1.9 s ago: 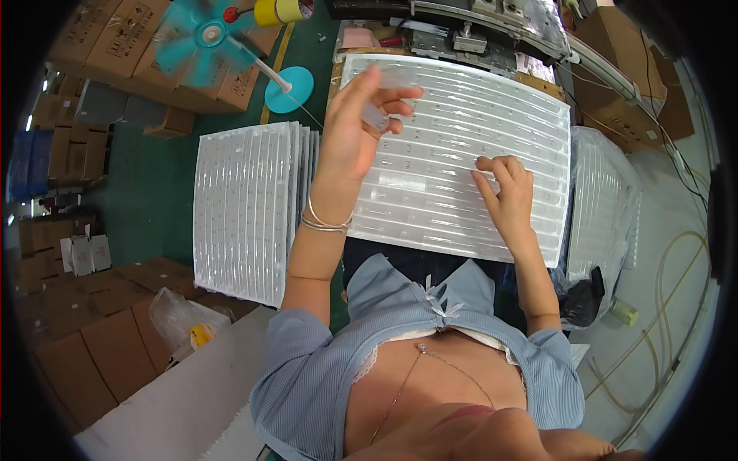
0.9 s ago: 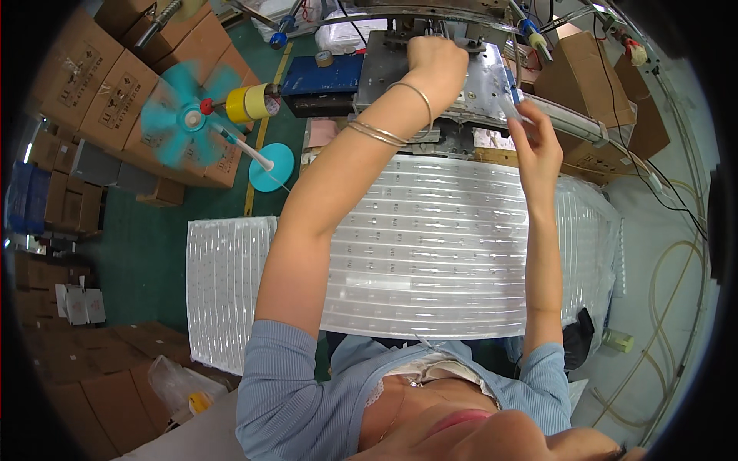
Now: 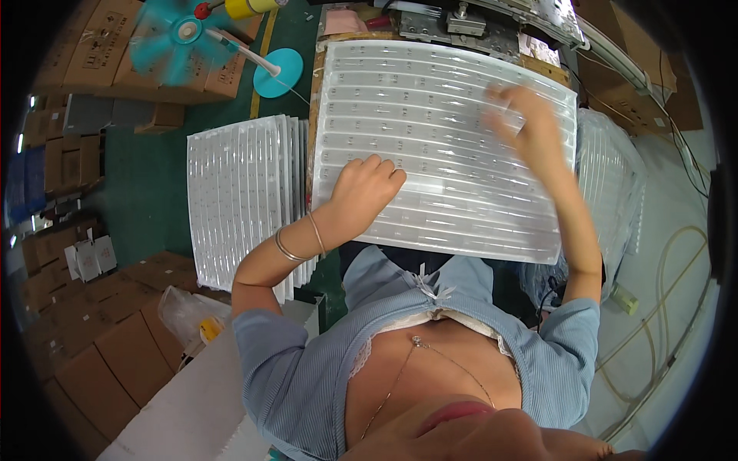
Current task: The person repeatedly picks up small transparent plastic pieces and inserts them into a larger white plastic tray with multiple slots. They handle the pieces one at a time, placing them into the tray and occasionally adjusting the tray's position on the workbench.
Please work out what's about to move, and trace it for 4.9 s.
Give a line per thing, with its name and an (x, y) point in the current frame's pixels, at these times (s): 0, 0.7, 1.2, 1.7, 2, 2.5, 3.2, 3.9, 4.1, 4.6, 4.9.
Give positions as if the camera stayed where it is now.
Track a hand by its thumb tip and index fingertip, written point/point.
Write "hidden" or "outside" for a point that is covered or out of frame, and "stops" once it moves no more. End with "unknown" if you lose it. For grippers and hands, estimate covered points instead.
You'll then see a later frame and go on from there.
small clear plastic piece: hidden hidden hidden hidden (378, 72) (422, 182) hidden hidden hidden hidden hidden
small clear plastic piece: hidden (553, 137) (582, 111) outside hidden hidden hidden outside outside (458, 129) hidden
small clear plastic piece: hidden hidden hidden hidden hidden hidden (537, 156) (562, 26) outside hidden hidden
left hand: (382, 189)/(393, 178) (408, 202)/(427, 180) (444, 172)/(457, 155) outside (367, 56)/(379, 68) (430, 185)/(416, 180) (427, 166)/(431, 153) outside outside (464, 140)/(463, 117) (450, 199)/(458, 196)
right hand: (489, 116)/(493, 94) (552, 147)/(554, 139) (589, 123)/(589, 114) outside outside (497, 173)/(503, 160) (536, 166)/(541, 156) (565, 39)/(569, 27) outside (549, 14)/(568, 4) (509, 203)/(511, 190)

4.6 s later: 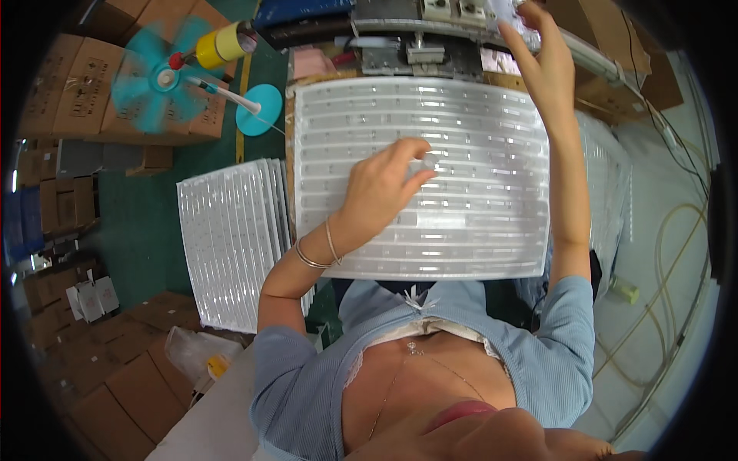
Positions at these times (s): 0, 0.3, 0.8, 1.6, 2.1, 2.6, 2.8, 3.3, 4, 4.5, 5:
small clear plastic piece: hidden hidden hidden hidden (410, 100) (408, 147) (398, 162) (402, 176) hidden hidden (380, 176)
small clear plastic piece: hidden (485, 216) (529, 176) (523, 32) outside hidden hidden hidden hidden (428, 75) (401, 150)
small clear plastic piece: hidden hidden hidden hidden hidden hidden (500, 219) (485, 177) (540, 58) outside hidden
left hand: (429, 173)/(426, 151) (428, 228)/(434, 224) (458, 222)/(469, 216) outside (420, 109)/(416, 88) (398, 142)/(403, 128) (385, 143)/(407, 135) (414, 181)/(430, 165) outside (425, 72)/(424, 49) (385, 142)/(402, 129)
right hand: (501, 27)/(521, 10) (486, 223)/(486, 210) (526, 189)/(533, 185) (526, 47)/(532, 35) outside (531, 150)/(539, 134) (501, 223)/(504, 209) (480, 185)/(488, 176) (546, 73)/(548, 61) outside (551, 95)/(564, 77)

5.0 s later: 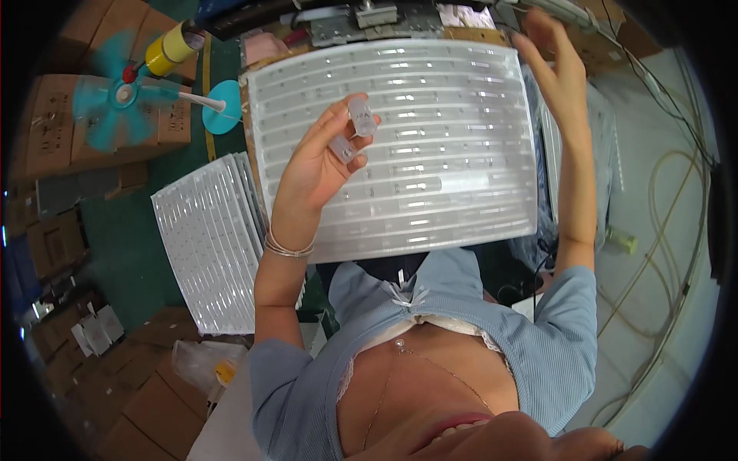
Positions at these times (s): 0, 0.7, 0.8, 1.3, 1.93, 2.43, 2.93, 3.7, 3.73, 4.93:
small clear plastic piece: hidden hidden hidden hidden outside (484, 140) hidden hidden hidden hidden
small clear plastic piece: hidden (528, 135) (539, 115) (488, 8) outside hidden hidden hidden hidden hidden
small clear plastic piece: hidden hidden hidden hidden hidden hidden (521, 167) (538, 40) (533, 33) hidden
left hand: (342, 111)/(360, 96) (439, 182)/(443, 171) (432, 169)/(441, 155) (346, 12)/outside outside (476, 151)/(481, 132) (480, 177)/(490, 168) (428, 11)/outside outside (530, 173)/(535, 164)
right hand: (519, 39)/(530, 19) (528, 143)/(534, 134) (537, 123)/(542, 113) (505, 14)/(498, 4) outside (526, 40)/(531, 32) (527, 172)/(532, 160) (548, 53)/(545, 36) (544, 45)/(541, 28) (580, 98)/(581, 85)

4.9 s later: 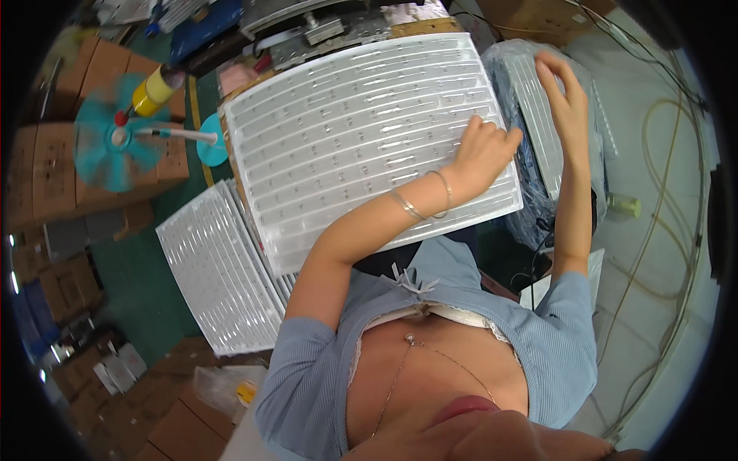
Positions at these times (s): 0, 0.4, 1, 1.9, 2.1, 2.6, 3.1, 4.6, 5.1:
small clear plastic piece: hidden hidden hidden (215, 153) (222, 197) (240, 254) (260, 424) hidden hidden
small clear plastic piece: hidden hidden hidden outside hidden hidden hidden (250, 71) hidden
left hand: (506, 154)/(509, 144) (389, 147)/(380, 129) (217, 120)/(209, 109) (194, 147)/(212, 136) (202, 198)/(218, 185) (224, 245)/(231, 231) outside (245, 73)/(239, 56) (280, 232)/(269, 223)
right hand: (539, 66)/(539, 54) (456, 106)/(454, 93) (297, 223)/(291, 218) outside outside outside (299, 241)/(289, 235) outside (363, 102)/(365, 82)

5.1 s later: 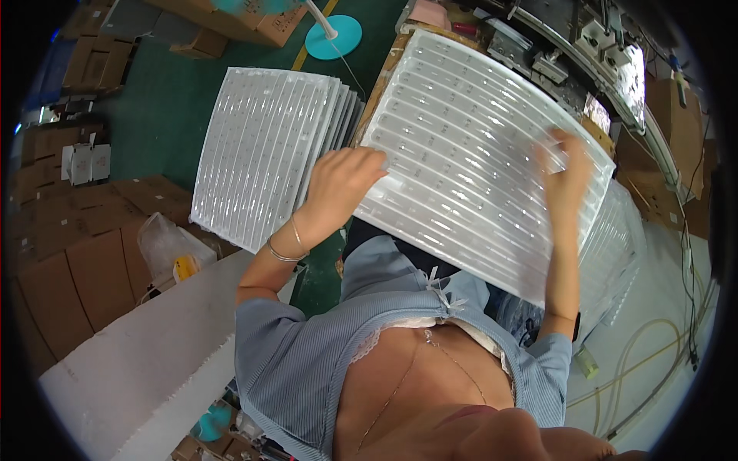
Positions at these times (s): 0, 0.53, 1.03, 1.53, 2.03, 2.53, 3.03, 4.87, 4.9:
small clear plastic piece: hidden hidden hidden hidden (461, 56) (381, 100) (422, 89) hidden hidden
small clear plastic piece: hidden (476, 176) (572, 180) (637, 101) (624, 28) hidden hidden (435, 131) (436, 146)
left hand: (380, 175)/(380, 159) (394, 190)/(413, 173) (404, 172)/(419, 155) (615, 36)/(613, 14) (470, 72)/(471, 49) (370, 89)/(383, 86) (413, 82)/(427, 74) (430, 127)/(436, 115) (433, 144)/(438, 128)
right hand: (535, 147)/(550, 136) (470, 190)/(482, 189) (575, 191)/(577, 187) (635, 111)/(640, 110) (615, 23)/(630, 31) (501, 176)/(513, 166) (481, 189)/(492, 187) (530, 181)/(544, 164) (502, 204)/(513, 186)

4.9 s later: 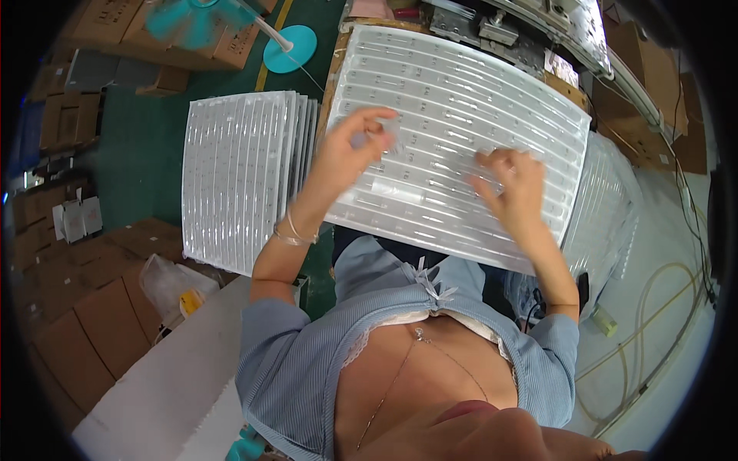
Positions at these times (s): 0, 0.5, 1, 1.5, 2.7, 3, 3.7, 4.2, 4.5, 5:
small clear plastic piece: hidden hidden hidden hidden (493, 126) (464, 119) hidden hidden hidden (453, 94)
small clear plastic piece: hidden (495, 178) (578, 133) (605, 38) hidden hidden outside outside (499, 24) (512, 97)
small clear plastic piece: hidden hidden hidden hidden hidden (457, 201) (585, 92) outside outside hidden
left hand: (387, 136)/(389, 120) (396, 189)/(402, 175) (411, 188)/(431, 173) outside (472, 132)/(481, 95) (432, 106)/(482, 117) outside outside (484, 23)/(485, 12) (507, 100)/(495, 82)
right hand: (474, 182)/(481, 160) (491, 186)/(499, 178) (575, 144)/(576, 131) (595, 51)/(600, 43) (496, 195)/(505, 186) (460, 213)/(463, 200) (583, 99)/(589, 96) outside outside (553, 153)/(562, 145)

